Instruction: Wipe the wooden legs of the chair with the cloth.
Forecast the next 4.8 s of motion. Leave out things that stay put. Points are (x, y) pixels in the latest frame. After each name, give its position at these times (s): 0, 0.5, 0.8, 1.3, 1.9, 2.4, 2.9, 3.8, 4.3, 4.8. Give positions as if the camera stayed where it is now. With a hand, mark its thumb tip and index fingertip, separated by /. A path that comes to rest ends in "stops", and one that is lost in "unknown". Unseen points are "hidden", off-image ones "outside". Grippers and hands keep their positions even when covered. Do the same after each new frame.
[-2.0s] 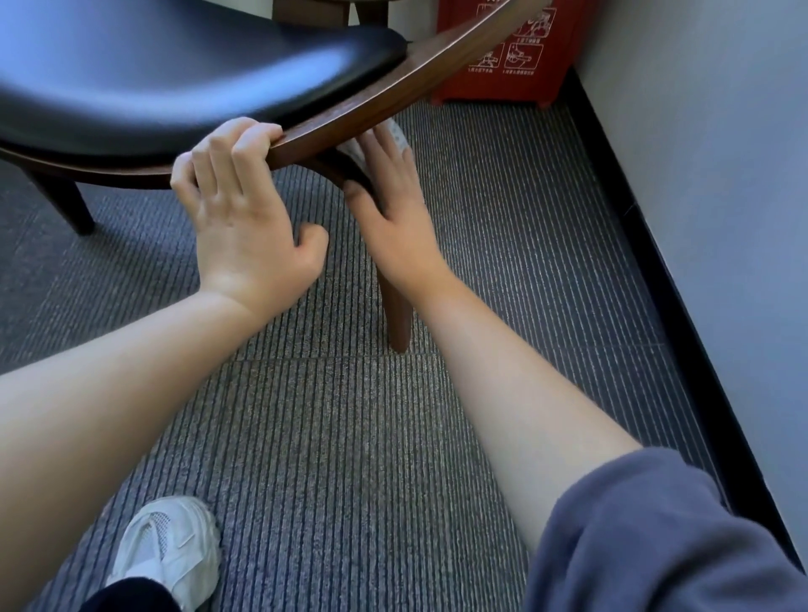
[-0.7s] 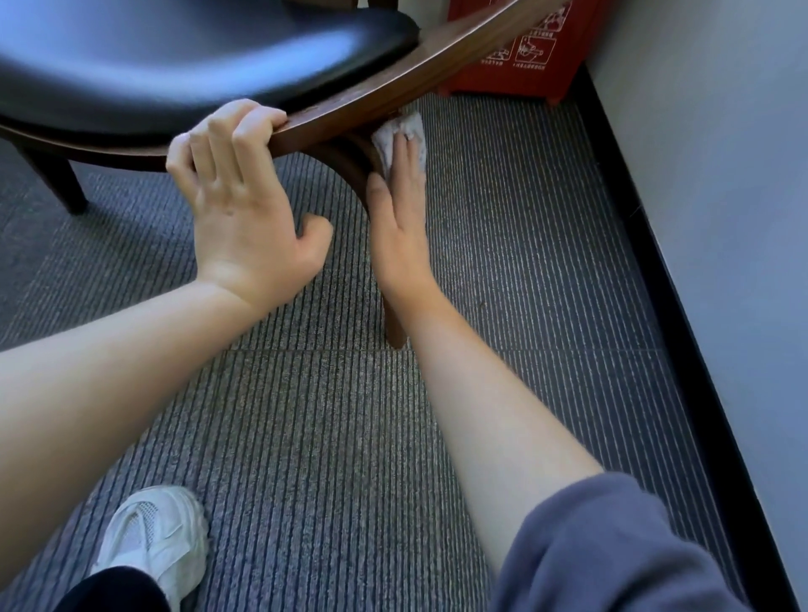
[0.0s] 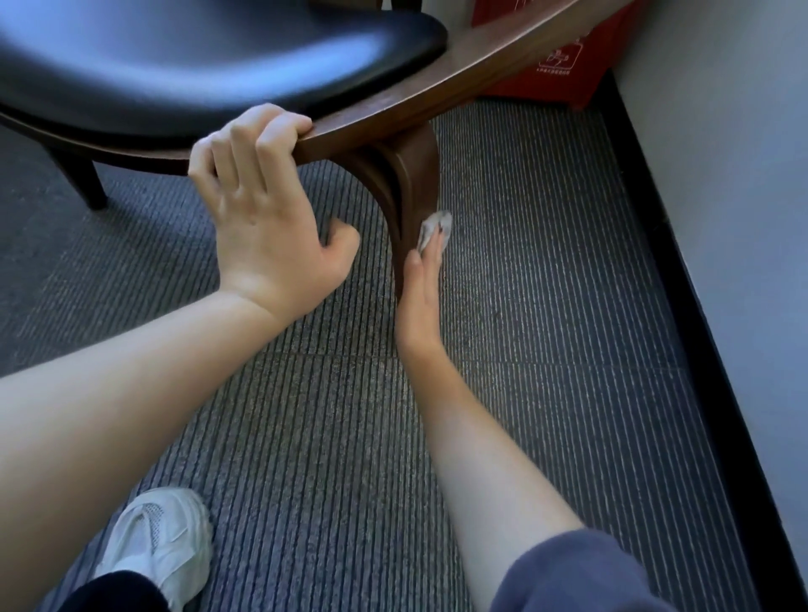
small white patterned cloth: (436, 227) (435, 261) (435, 215) (427, 289) (407, 343) (436, 186) (404, 329) outside outside outside
left hand: (334, 213)/(299, 119) (340, 214)/(301, 123) (338, 213)/(301, 121) (335, 211)/(300, 122) (332, 213)/(300, 124) (327, 213)/(298, 121) (329, 212)/(300, 121) outside outside outside
right hand: (412, 250)/(438, 226) (418, 268)/(442, 255) (412, 241)/(440, 215) (411, 301)/(433, 284) (422, 319)/(431, 322) (407, 241)/(439, 187) (412, 324)/(429, 300) outside outside outside

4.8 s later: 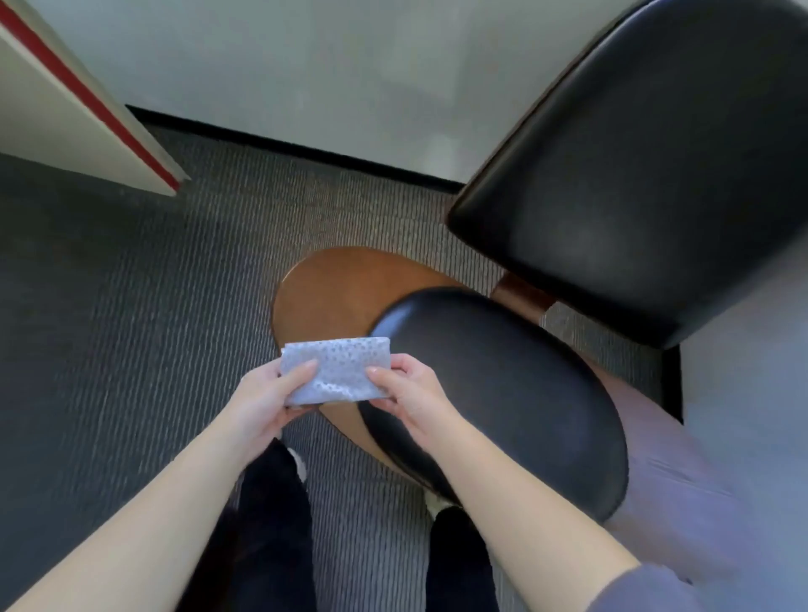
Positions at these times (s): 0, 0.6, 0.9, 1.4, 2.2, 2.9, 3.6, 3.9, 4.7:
small white patterned cloth: (336, 370) (253, 253) (229, 258) (269, 317) (335, 344) (336, 357) (328, 357) (339, 359) (334, 348)
left hand: (319, 364)/(328, 361) (238, 238)/(250, 242) (224, 241)/(240, 245) (264, 307)/(272, 302) (323, 377)/(341, 343) (320, 367)/(349, 358) (308, 371)/(344, 358) (322, 376)/(355, 361) (319, 386)/(336, 345)
right hand: (368, 371)/(368, 364) (288, 295)/(323, 282) (280, 315)/(316, 302) (278, 344)/(326, 329) (301, 372)/(336, 352) stops

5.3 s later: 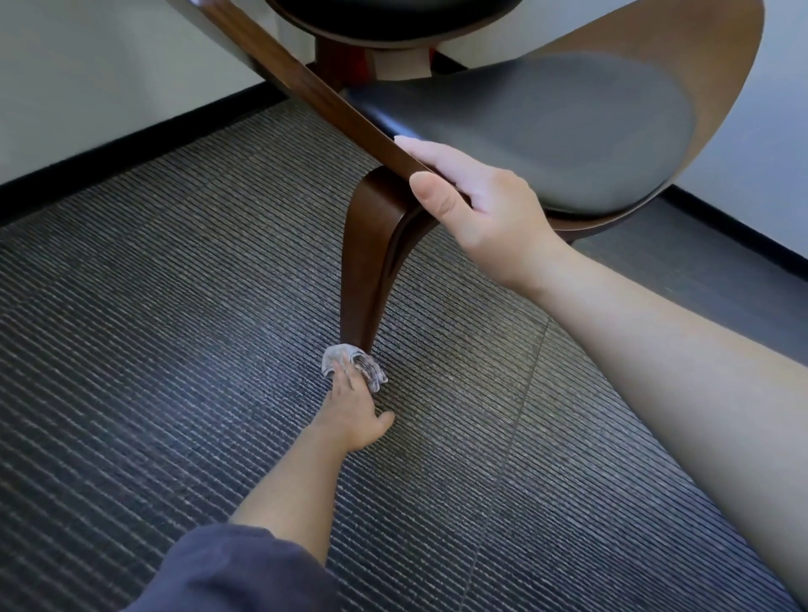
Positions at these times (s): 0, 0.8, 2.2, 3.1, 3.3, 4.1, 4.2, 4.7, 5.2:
small white patterned cloth: (353, 363) (351, 334) (349, 271) (345, 367) (342, 366) (337, 356) (334, 346) (335, 356) (340, 292)
left hand: (392, 414)/(347, 362) (386, 398)/(348, 326) (378, 340)/(350, 276) (367, 408)/(332, 357) (360, 365)/(341, 367) (368, 394)/(324, 350) (370, 390)/(322, 342) (374, 397)/(325, 356) (391, 350)/(337, 293)

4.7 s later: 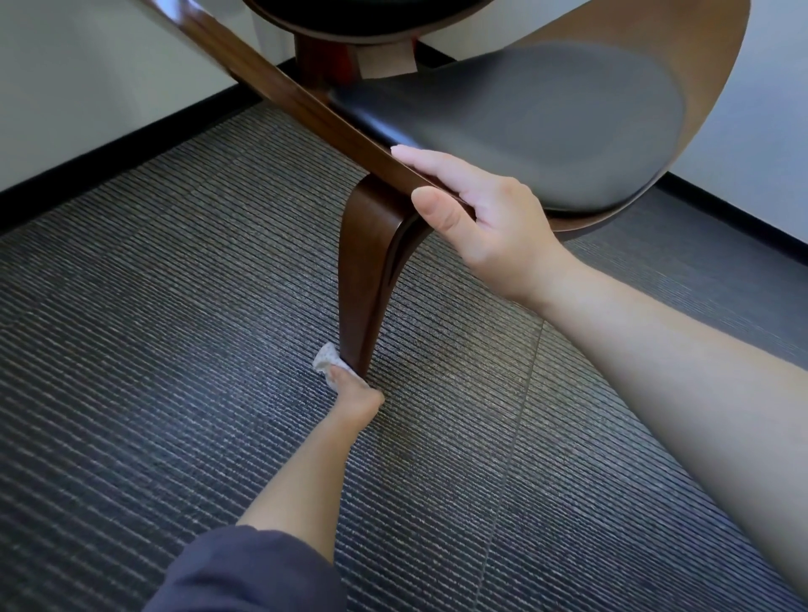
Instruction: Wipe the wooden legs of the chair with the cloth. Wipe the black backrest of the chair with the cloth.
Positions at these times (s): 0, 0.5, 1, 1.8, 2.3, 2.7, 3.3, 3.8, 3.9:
small white patterned cloth: (335, 363) (337, 300) (354, 204) (359, 245) (398, 257) hidden outside outside outside
left hand: (377, 402)/(324, 363) (393, 356)/(334, 301) (397, 289)/(360, 206) (371, 315)/(363, 250) (326, 262)/(394, 233) unknown
right hand: (420, 176)/(398, 143) (420, 174)/(397, 144) (421, 176)/(394, 144) (424, 178)/(394, 144) (417, 183)/(401, 179) unknown

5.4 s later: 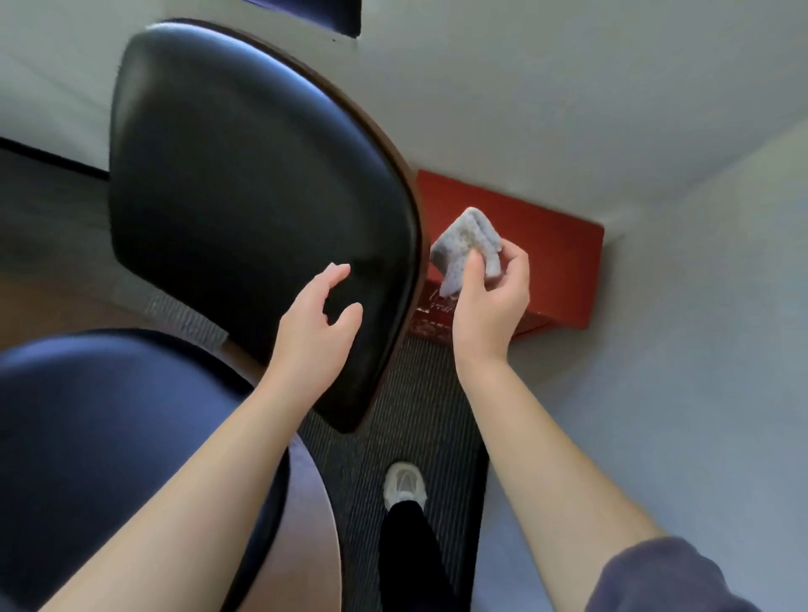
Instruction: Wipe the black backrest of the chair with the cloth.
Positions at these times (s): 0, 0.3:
small white patterned cloth: (466, 247) (417, 219)
left hand: (354, 301)/(345, 256) (362, 268)/(337, 208)
right hand: (478, 255)/(486, 241) (400, 260)/(404, 216)

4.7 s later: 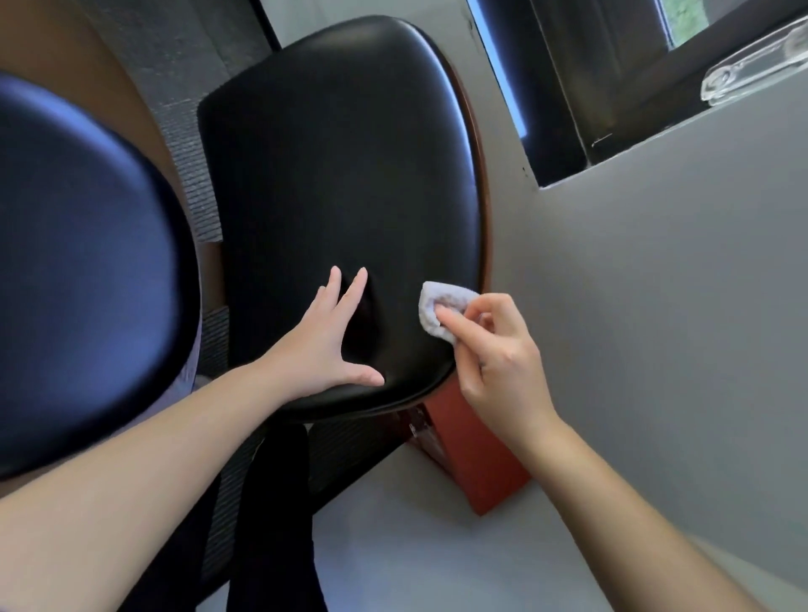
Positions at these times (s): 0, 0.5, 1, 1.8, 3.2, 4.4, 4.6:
small white patterned cloth: (446, 309) (421, 374) (395, 386) (420, 220) (334, 15) (365, 127) (378, 206)
left hand: (386, 383)/(364, 267) (363, 394)/(359, 283) (336, 382)/(349, 289) (359, 304)/(357, 209) (356, 200)/(324, 87) (354, 325)/(335, 229) (355, 356)/(337, 259)
right hand: (467, 328)/(442, 307) (429, 398)/(414, 370) (408, 400)/(394, 383) (444, 236)/(417, 229) (341, 10)/(336, 31) (388, 152)/(370, 148) (400, 234)/(380, 232)

